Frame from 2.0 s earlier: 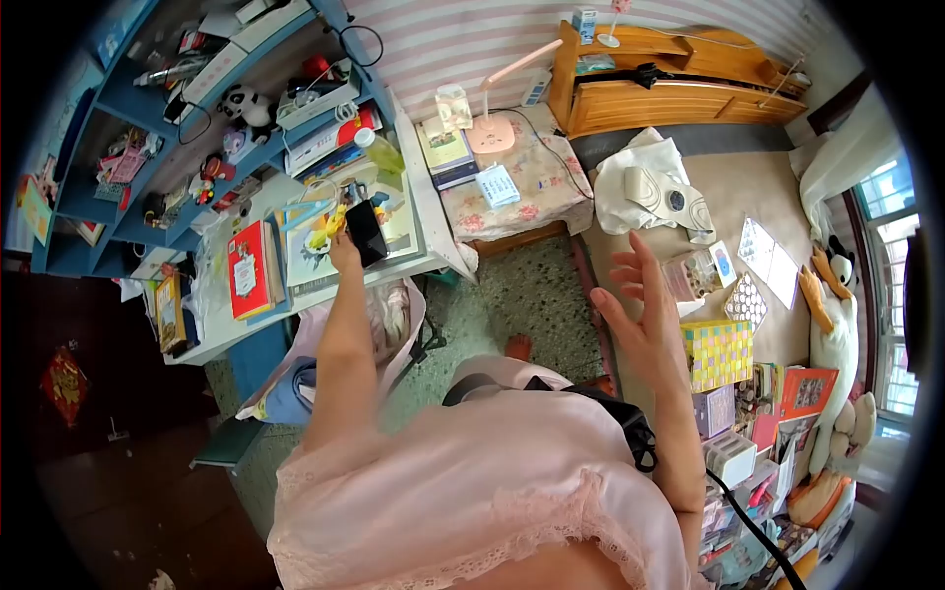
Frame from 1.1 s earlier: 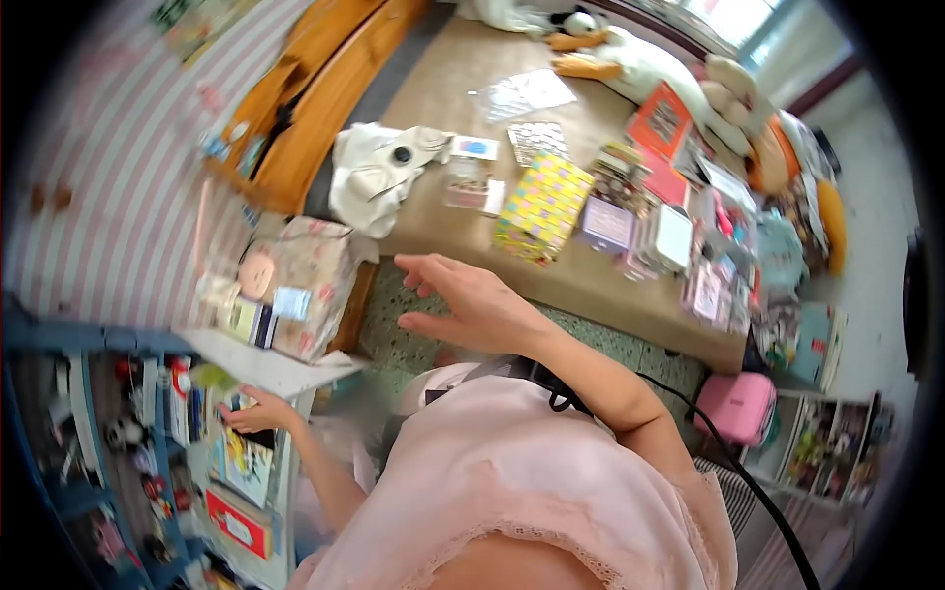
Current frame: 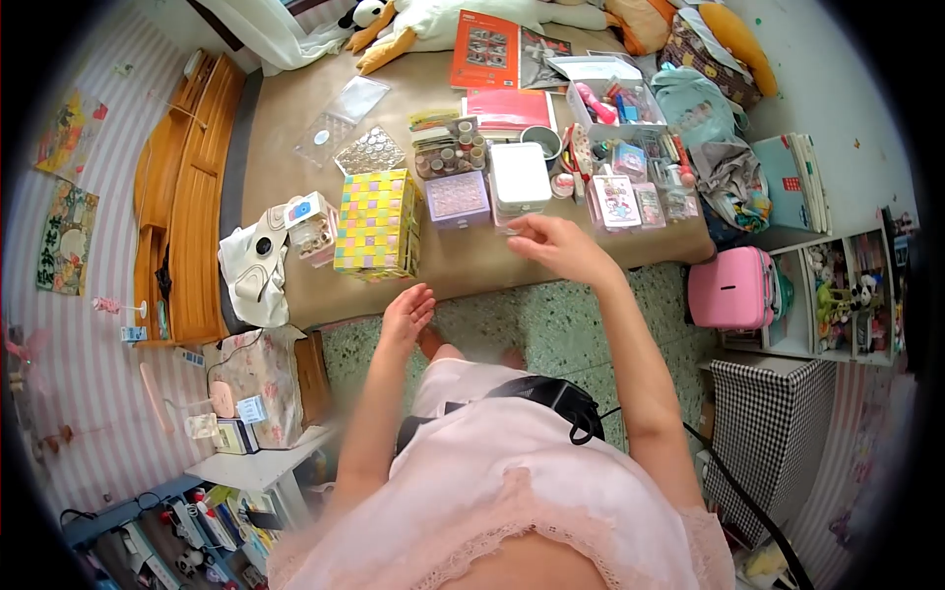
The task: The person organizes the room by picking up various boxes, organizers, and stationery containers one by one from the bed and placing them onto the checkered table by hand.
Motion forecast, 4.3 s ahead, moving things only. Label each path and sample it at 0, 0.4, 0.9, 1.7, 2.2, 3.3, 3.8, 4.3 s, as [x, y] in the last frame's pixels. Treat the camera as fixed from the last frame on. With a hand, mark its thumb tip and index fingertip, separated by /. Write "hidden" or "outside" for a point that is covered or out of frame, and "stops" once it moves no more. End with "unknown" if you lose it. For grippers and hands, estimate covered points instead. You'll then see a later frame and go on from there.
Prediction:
yellow woven checkered box: [378, 223] [378, 223] [379, 226] [369, 232] [342, 222] [763, 387] [813, 409] [834, 406]
left hand: [417, 290]/[425, 288] [351, 291]/[366, 288] [352, 268]/[367, 256] [334, 259]/[349, 247] [297, 244]/[319, 233] [751, 388]/[746, 383] [818, 378]/[814, 397] [833, 390]/[830, 401]
right hand: [515, 242]/[515, 227] [406, 165]/[415, 175] [409, 160]/[409, 176] [394, 179]/[402, 190] [379, 159]/[389, 178] [820, 407]/[802, 393] [840, 443]/[828, 438] [858, 424]/[849, 420]

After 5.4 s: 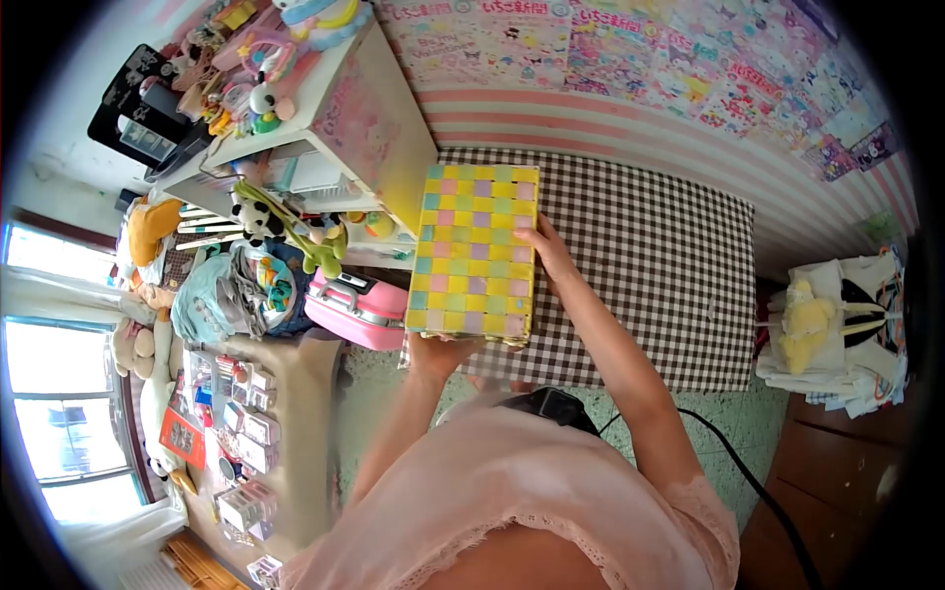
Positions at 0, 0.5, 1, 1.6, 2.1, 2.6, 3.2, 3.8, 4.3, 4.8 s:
yellow woven checkered box: [474, 252] [464, 181] [454, 164] [451, 163] [460, 183] [460, 183] [460, 183] hidden hidden hidden
left hand: [424, 303]/[459, 290] [407, 238]/[442, 233] [401, 222]/[431, 221] [419, 244]/[440, 238] [386, 309]/[401, 295] [293, 404]/[302, 388] [255, 517]/[255, 505] [261, 532]/[264, 523] [267, 527]/[277, 519] [274, 514]/[274, 504]
right hand: [518, 230]/[530, 210] [503, 149]/[505, 141] [492, 127]/[499, 125] [448, 195]/[458, 160] [416, 244]/[415, 203] [283, 394]/[261, 371] [239, 508]/[230, 494] [222, 498]/[228, 491] [225, 485]/[233, 483] [230, 481]/[240, 486]

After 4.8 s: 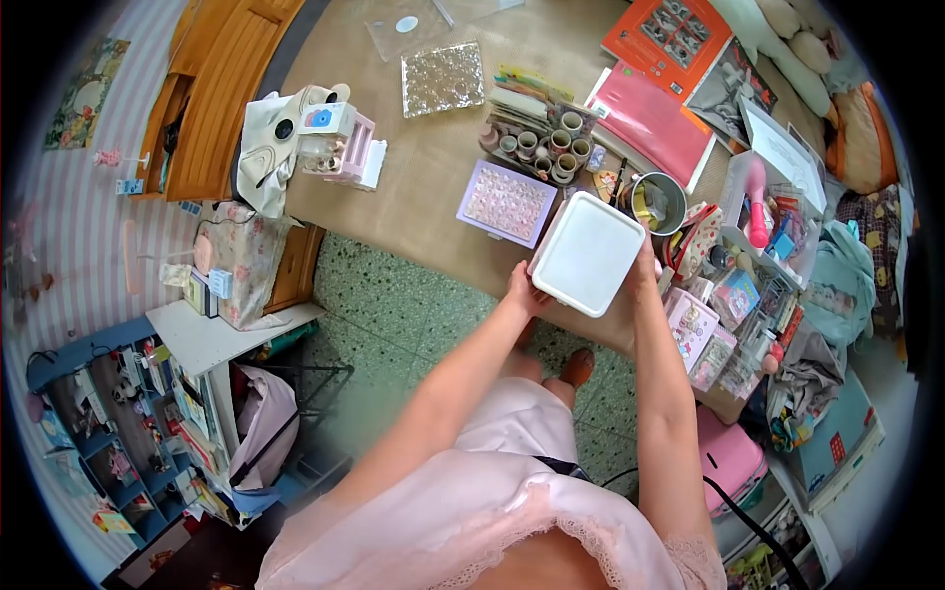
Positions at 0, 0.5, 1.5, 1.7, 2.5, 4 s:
pink drawer organizer topped with a camera box: [337, 142] [337, 142] [337, 142] [341, 145] [336, 145] [370, 324]
left hand: [526, 259]/[548, 264] [412, 259]/[438, 261] [312, 174]/[329, 175] [315, 169]/[328, 170] [325, 142]/[336, 142] [343, 251]/[371, 243]
right hand: [641, 220]/[613, 221] [640, 145]/[604, 129] [376, 115]/[389, 119] [388, 141]/[405, 150] [379, 150]/[380, 152] [490, 365]/[492, 344]

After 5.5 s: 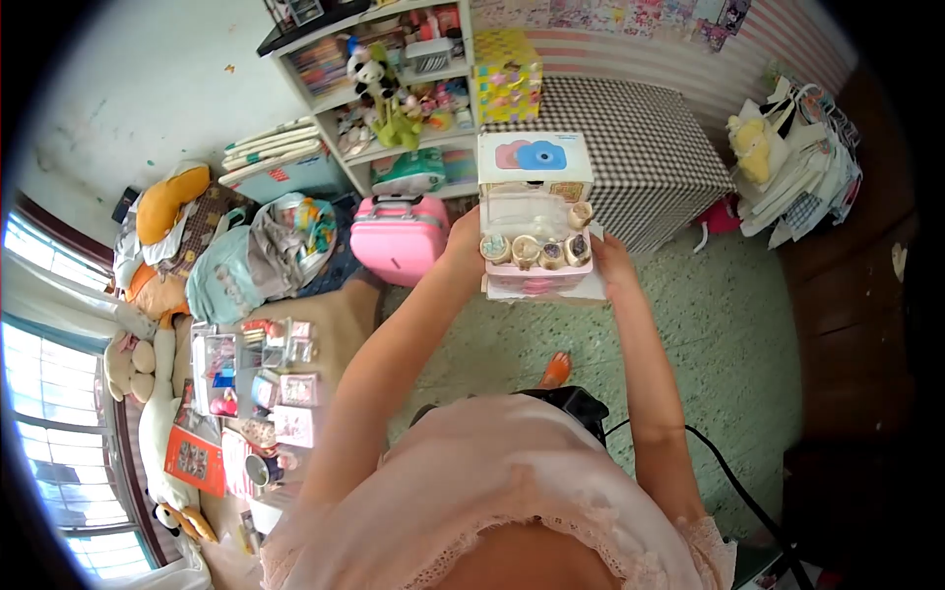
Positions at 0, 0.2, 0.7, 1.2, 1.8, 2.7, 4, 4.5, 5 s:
pink drawer organizer topped with a camera box: [536, 214] [574, 165] [564, 65] [517, 32] [505, 33] [495, 28] [488, 25] stops
left hand: [503, 200]/[517, 199] [543, 152]/[553, 153] [541, 56]/[555, 57] [498, 28]/[510, 31] [490, 29]/[499, 30] [473, 24]/[481, 28] [495, 45]/[469, 42] [507, 58]/[485, 46] [507, 53]/[489, 40]
right hand: [589, 233]/[581, 232] [623, 185]/[616, 185] [605, 78]/[602, 85] [552, 43]/[548, 47] [536, 46]/[533, 47] [526, 41]/[523, 44] stops

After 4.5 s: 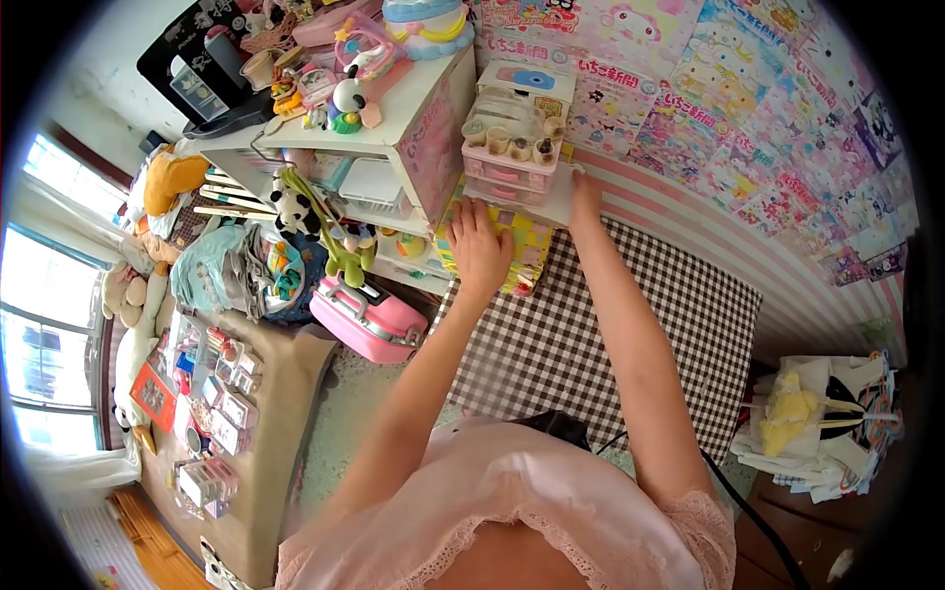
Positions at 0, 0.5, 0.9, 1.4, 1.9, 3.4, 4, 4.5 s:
left hand: [502, 230]/[475, 197] [504, 223]/[483, 192] [498, 219]/[476, 189] [482, 207]/[468, 190] [487, 211]/[468, 189] [482, 282]/[459, 253] [316, 401]/[306, 378] [231, 487]/[224, 473]
right hand: [576, 172]/[573, 174] [573, 173]/[569, 175] [575, 173]/[566, 178] [573, 170]/[565, 180] [570, 171]/[581, 169] [575, 179]/[563, 175] [308, 379]/[305, 372] [222, 469]/[223, 467]

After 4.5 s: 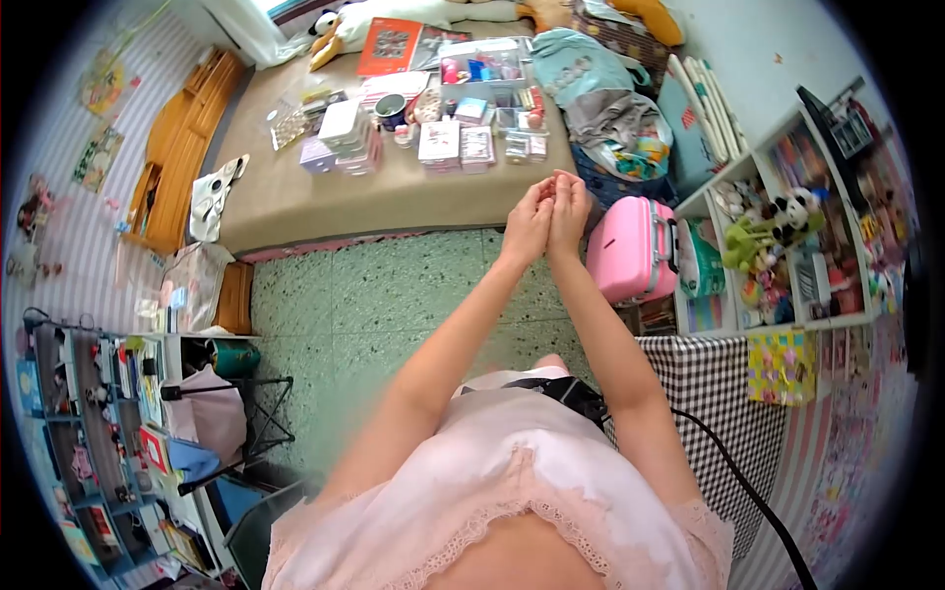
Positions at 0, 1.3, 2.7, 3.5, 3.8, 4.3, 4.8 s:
white-topped stack of plastic drawers: [349, 134] [345, 132] [377, 112] [671, 409] [734, 475] [788, 462] [798, 430]
left hand: [549, 198]/[552, 181] [333, 160]/[346, 162] [353, 130]/[368, 124] [657, 371]/[661, 412] [723, 440]/[728, 463] [779, 436]/[780, 455] [779, 412]/[779, 427]
right hand: [564, 178]/[556, 176] [376, 111]/[381, 118] [387, 88]/[386, 87] [713, 446]/[707, 419] [753, 497]/[752, 475] [800, 474]/[797, 459] [808, 438]/[804, 424]

